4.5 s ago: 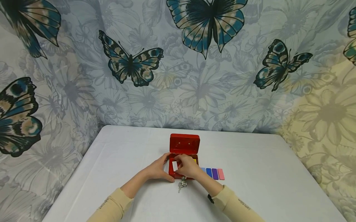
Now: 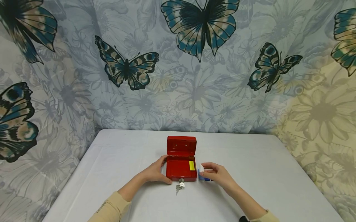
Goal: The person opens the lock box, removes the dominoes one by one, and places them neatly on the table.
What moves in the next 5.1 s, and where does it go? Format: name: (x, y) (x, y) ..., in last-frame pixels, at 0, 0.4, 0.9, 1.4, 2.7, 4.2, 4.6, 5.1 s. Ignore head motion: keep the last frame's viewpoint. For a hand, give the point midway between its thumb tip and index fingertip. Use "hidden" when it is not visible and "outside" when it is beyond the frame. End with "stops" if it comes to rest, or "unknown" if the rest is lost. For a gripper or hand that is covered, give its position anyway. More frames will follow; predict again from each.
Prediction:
white domino: (201, 168) (206, 169) (214, 171) (221, 173) (224, 174) stops
right hand: (205, 169) (211, 170) (218, 173) (226, 174) (229, 175) (228, 174) (230, 173) (229, 170)

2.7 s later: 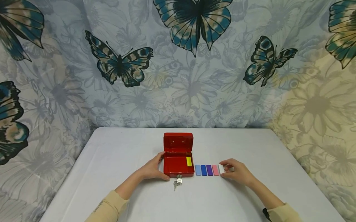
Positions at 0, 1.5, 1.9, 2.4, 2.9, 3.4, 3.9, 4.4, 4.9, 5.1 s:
right hand: (226, 170) (225, 169) (227, 168) (226, 164) (222, 161) (213, 158) (205, 156) (198, 158) (194, 159) (192, 160)

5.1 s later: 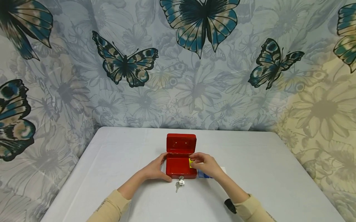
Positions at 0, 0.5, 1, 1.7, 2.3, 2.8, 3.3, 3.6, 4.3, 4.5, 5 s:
yellow domino: (191, 163) (191, 163) hidden hidden hidden (185, 161) (183, 163) (183, 163) (182, 164) (181, 164) (178, 164)
right hand: (195, 162) (191, 163) (189, 165) (189, 167) (187, 168) (182, 168) (186, 164) (187, 164) (185, 166) (183, 166) (181, 166)

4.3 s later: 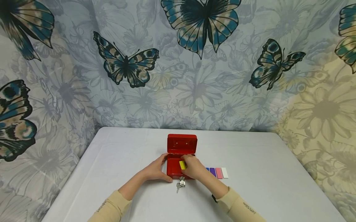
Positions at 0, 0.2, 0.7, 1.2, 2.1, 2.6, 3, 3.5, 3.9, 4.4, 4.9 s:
yellow domino: (182, 165) (181, 165) (179, 165) (177, 165) (174, 166) (176, 164) (178, 163) (181, 161) (187, 162) (198, 163) (207, 165)
right hand: (186, 167) (184, 167) (182, 167) (179, 168) (178, 168) (180, 166) (181, 165) (185, 163) (191, 164) (202, 164) (211, 166)

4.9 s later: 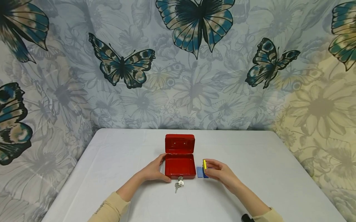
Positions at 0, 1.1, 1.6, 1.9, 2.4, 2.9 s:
yellow domino: (205, 165) (228, 167) (229, 170) stops
right hand: (209, 165) (233, 168) (233, 172) (233, 173) (233, 173) (229, 173)

